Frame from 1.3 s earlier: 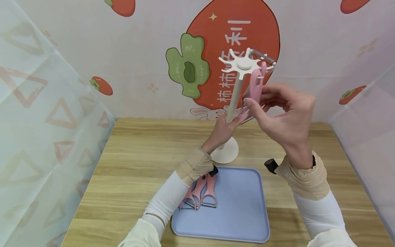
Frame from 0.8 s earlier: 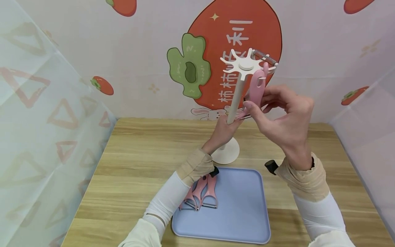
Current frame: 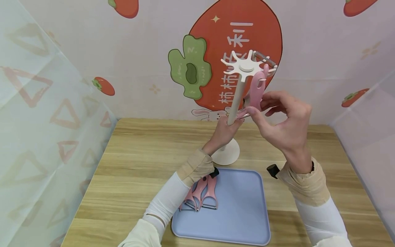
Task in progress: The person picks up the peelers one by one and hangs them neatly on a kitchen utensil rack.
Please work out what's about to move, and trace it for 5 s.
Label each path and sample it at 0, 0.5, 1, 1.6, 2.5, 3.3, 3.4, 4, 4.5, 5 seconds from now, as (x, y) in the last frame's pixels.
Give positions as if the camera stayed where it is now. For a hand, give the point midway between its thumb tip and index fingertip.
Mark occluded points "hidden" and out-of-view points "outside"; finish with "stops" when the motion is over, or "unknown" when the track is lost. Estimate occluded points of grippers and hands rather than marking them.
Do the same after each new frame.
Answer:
left hand: (237, 124) (236, 125) (235, 126) (236, 131) (231, 140) (216, 145) (211, 147) (192, 172) (187, 182) (187, 192)
right hand: (254, 104) (257, 108) (257, 121) (236, 122) (221, 122) (220, 121) (220, 121) (217, 119) (217, 119) (221, 121)

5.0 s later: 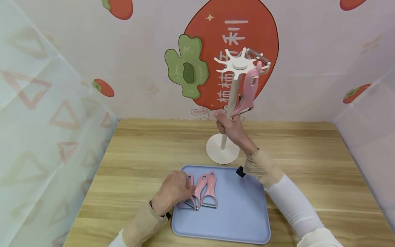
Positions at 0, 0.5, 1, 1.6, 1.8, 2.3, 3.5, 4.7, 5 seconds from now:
pink peeler: (188, 191) (187, 192) (188, 188) (193, 164) (196, 157) (198, 128) (208, 93) (220, 92) (220, 91)
left hand: (186, 191) (184, 193) (184, 188) (194, 157) (196, 152) (196, 124) (205, 89) (217, 88) (218, 89)

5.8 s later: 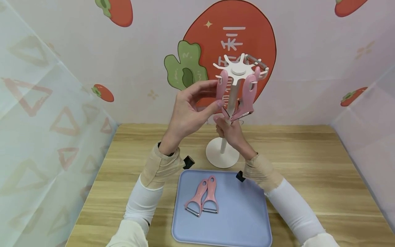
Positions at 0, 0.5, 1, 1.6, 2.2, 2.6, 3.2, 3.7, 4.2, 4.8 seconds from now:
pink peeler: (197, 197) (197, 197) (197, 197) (197, 197) (198, 197) (198, 197) (198, 198) (198, 196) (198, 195) (193, 183)
left hand: (217, 94) (212, 96) (203, 118) (203, 161) (198, 186) (198, 191) (199, 193) (199, 192) (196, 195) (194, 178)

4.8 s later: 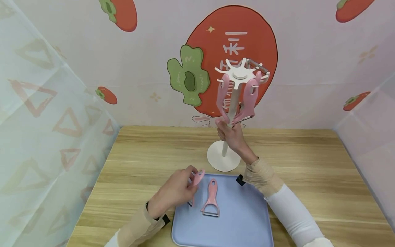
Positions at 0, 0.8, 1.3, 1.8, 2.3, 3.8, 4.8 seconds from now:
pink peeler: (194, 185) (192, 159) (193, 145) (197, 131) (197, 120) (202, 86) (214, 89)
left hand: (195, 181) (193, 154) (195, 141) (197, 126) (197, 116) (201, 82) (213, 83)

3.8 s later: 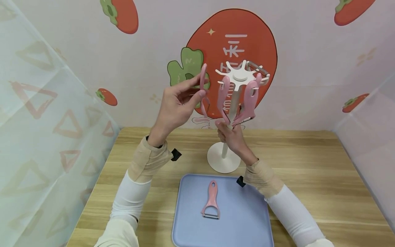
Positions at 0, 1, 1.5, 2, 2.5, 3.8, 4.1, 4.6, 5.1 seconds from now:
pink peeler: (202, 88) (214, 90) (216, 92) stops
left hand: (201, 84) (214, 85) (216, 88) (211, 90) (204, 108) (213, 175) (211, 183) (211, 191) (213, 193)

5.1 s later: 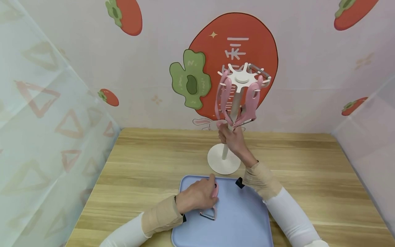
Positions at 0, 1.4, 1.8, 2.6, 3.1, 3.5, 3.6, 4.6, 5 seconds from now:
pink peeler: (212, 199) (208, 171) (201, 156) (204, 128) (209, 115) (210, 102) (210, 99) (219, 75) (223, 71)
left hand: (213, 194) (213, 170) (206, 153) (205, 126) (210, 111) (209, 99) (209, 96) (219, 73) (224, 71)

